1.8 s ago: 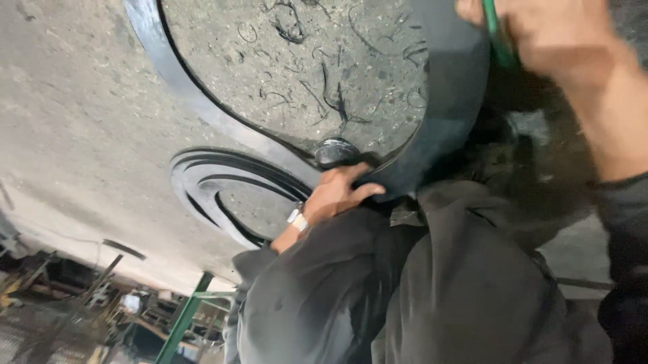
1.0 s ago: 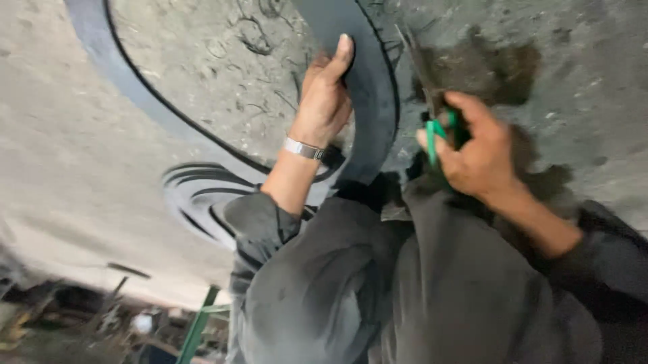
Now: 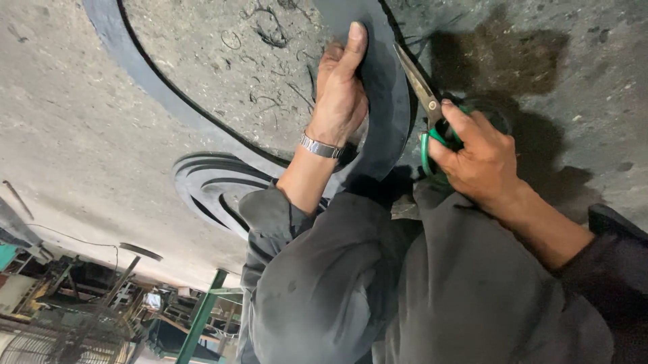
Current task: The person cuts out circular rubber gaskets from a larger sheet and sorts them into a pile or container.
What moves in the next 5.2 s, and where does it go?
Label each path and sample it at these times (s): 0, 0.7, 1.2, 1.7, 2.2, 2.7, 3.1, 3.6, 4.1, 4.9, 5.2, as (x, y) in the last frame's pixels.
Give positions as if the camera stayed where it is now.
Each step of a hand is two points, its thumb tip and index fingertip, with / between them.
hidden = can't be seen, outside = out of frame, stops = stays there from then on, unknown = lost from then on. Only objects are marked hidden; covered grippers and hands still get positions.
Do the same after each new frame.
large dark rubber ring gasket: (385, 76) (378, 70) (378, 76) (383, 88) (390, 83) (371, 56) (358, 19) (352, 7) (355, 9) outside outside
green-handled scissors: (433, 109) (417, 71) (403, 36) (401, 40) (433, 38) (412, 46) (401, 18) (392, 5) outside outside outside
left hand: (353, 33)/(370, 36) (355, 33)/(366, 28) (354, 35)/(370, 32) (363, 51)/(376, 55) (374, 56)/(386, 39) outside outside outside outside (329, 8)/outside (340, 36)/(353, 9)
right hand: (426, 140)/(443, 105) (406, 101)/(429, 62) (406, 68)/(419, 29) (395, 40)/(406, 26) (426, 46)/(437, 27) (411, 84)/(431, 30) (396, 62)/(410, 16) (389, 45)/outside (373, 1)/outside outside outside

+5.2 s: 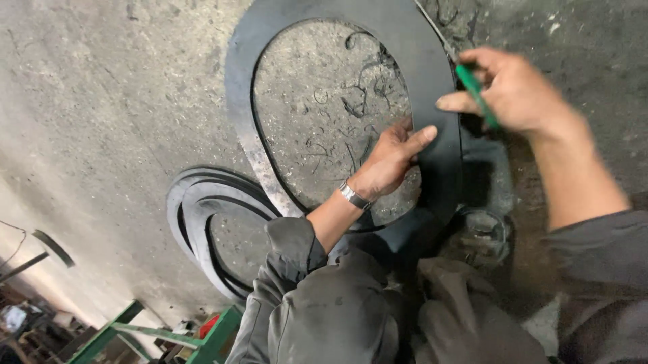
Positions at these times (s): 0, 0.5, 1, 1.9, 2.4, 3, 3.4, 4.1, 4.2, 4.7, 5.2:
large dark rubber ring gasket: (430, 91) (464, 97) (457, 109) (430, 146) (437, 143) (434, 147) (435, 147) (436, 148) (436, 148) (426, 144) (424, 132)
green-handled scissors: (461, 69) (494, 88) (488, 129) (450, 195) (464, 196) (462, 182) (462, 176) (471, 132) (473, 125) (471, 149) (467, 152)
left hand: (429, 130)/(435, 117) (301, 223)/(279, 223) (253, 223)/(258, 226) (436, 120)/(444, 125) (430, 118)/(436, 115) (430, 120)/(435, 117) (433, 120)/(437, 114) (434, 125)/(439, 121) (434, 126)/(440, 122) (425, 160)/(425, 154) (405, 90)/(414, 87)
right hand: (446, 103)/(462, 57) (472, 117)/(502, 79) (457, 151)/(478, 127) (434, 215)/(458, 190) (453, 217)/(475, 191) (450, 201)/(472, 177) (450, 195)/(472, 172) (465, 153)/(482, 128) (468, 147)/(483, 120) (467, 171)/(474, 148) (461, 177)/(476, 145)

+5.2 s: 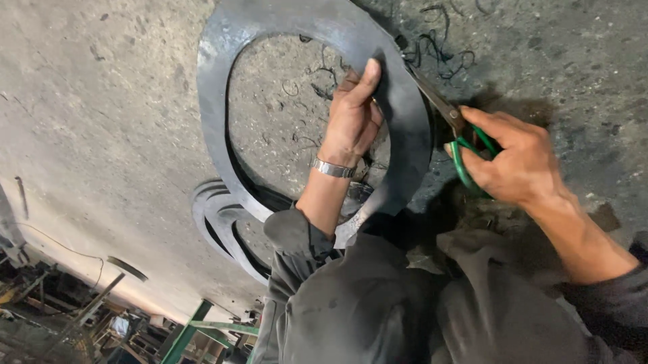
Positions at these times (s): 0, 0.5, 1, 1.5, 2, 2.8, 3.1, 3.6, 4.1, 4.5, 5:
large dark rubber ring gasket: (403, 106) (402, 107) (405, 110) (410, 112) (399, 90) (423, 89) (439, 76) (418, 106) (402, 139) stops
green-handled scissors: (455, 118) (444, 104) (437, 80) (419, 46) (401, 29) (440, 52) (462, 53) (458, 174) (433, 191) (456, 179) (450, 171)
left hand: (369, 66)/(380, 58) (373, 72)/(382, 62) (380, 78)/(391, 69) (391, 93)/(397, 88) (406, 113)/(410, 115) (314, 178)/(293, 169) (313, 240)/(310, 240) (250, 236)/(245, 236) (379, 120)/(388, 118) (380, 106)/(392, 98) (381, 107)/(391, 99)
right hand: (453, 149)/(464, 108) (444, 136)/(456, 96) (447, 111)/(446, 90) (436, 65)/(427, 41) (417, 52)/(416, 14) (429, 95)/(445, 39) (450, 95)/(473, 38) (433, 177)/(449, 150) (410, 215)/(422, 179) (449, 209)/(465, 165) (449, 195)/(460, 162)

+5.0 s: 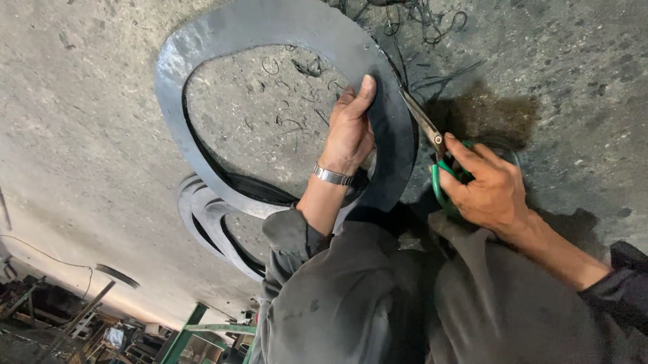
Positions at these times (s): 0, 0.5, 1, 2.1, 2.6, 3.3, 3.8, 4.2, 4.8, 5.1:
large dark rubber ring gasket: (392, 116) (392, 117) (391, 116) (387, 109) (366, 77) (333, 31) (360, 35) (370, 92) (386, 102) (389, 106)
green-handled scissors: (438, 144) (430, 134) (424, 114) (396, 59) (409, 59) (406, 43) (428, 61) (409, 125) (446, 139) (442, 145)
left hand: (365, 80)/(376, 73) (368, 82)/(375, 72) (369, 83)/(377, 76) (372, 91)/(383, 85) (369, 94)/(379, 82) (287, 172)/(262, 167) (294, 217)/(290, 220) (276, 164)/(268, 154) (354, 73)/(370, 64) (358, 72)/(369, 63)
right hand: (439, 168)/(449, 133) (429, 160)/(430, 133) (422, 145)/(426, 113) (409, 84)/(403, 53) (408, 82)/(416, 46) (400, 71)/(413, 30) (416, 90)/(428, 56) (394, 146)/(407, 111) (444, 167)/(456, 132) (442, 170)/(453, 132)

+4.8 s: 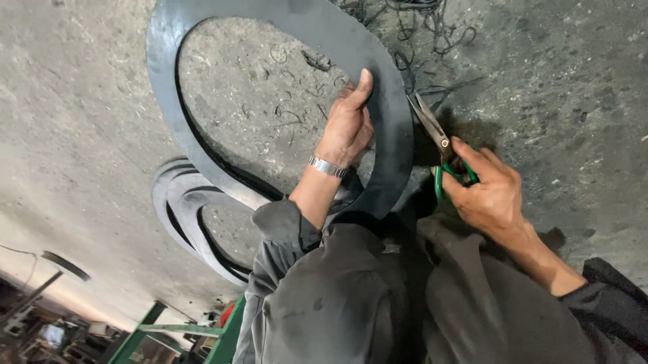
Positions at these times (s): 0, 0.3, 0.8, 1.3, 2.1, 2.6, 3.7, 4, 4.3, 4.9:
large dark rubber ring gasket: (390, 106) (392, 110) (392, 110) (391, 109) (370, 66) (358, 62) (385, 73) (367, 99) (359, 94) (365, 98)
green-handled scissors: (444, 147) (439, 152) (433, 135) (423, 107) (412, 62) (382, 34) (403, 60) (404, 143) (397, 148) (414, 147)
left hand: (364, 74)/(378, 67) (366, 74)/(376, 66) (371, 75)/(377, 65) (371, 76)/(377, 67) (369, 77)/(376, 68) (370, 77)/(379, 72) (280, 218)/(287, 217) (243, 208)/(230, 209) (321, 110)/(335, 102) (339, 69)/(357, 67)
right hand: (440, 173)/(455, 141) (437, 175)/(451, 141) (429, 159)/(441, 129) (424, 138)/(429, 111) (423, 85)/(423, 53) (394, 53)/(395, 26) (392, 91)/(402, 50) (386, 157)/(398, 133) (381, 167)/(395, 140) (411, 169)/(424, 136)

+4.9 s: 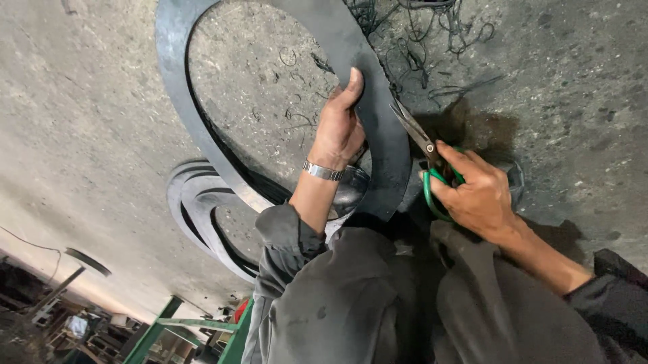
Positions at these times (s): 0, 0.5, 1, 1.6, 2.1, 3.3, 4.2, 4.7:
large dark rubber ring gasket: (380, 101) (382, 106) (382, 106) (378, 100) (379, 105) (381, 96) (356, 64) (362, 67)
green-handled scissors: (430, 152) (420, 131) (409, 102) (401, 82) (409, 111) (410, 79) (388, 60) (413, 83)
left hand: (353, 72)/(371, 69) (358, 73)/(371, 68) (362, 76)/(371, 70) (362, 75)/(372, 70) (360, 76)/(369, 69) (363, 76)/(372, 66) stops
right hand: (427, 174)/(441, 141) (413, 160)/(421, 137) (402, 130)/(419, 97) (394, 113)/(409, 76) (405, 138)/(421, 102) (405, 103)/(414, 72) (385, 83)/(399, 51) (410, 107)/(418, 79)

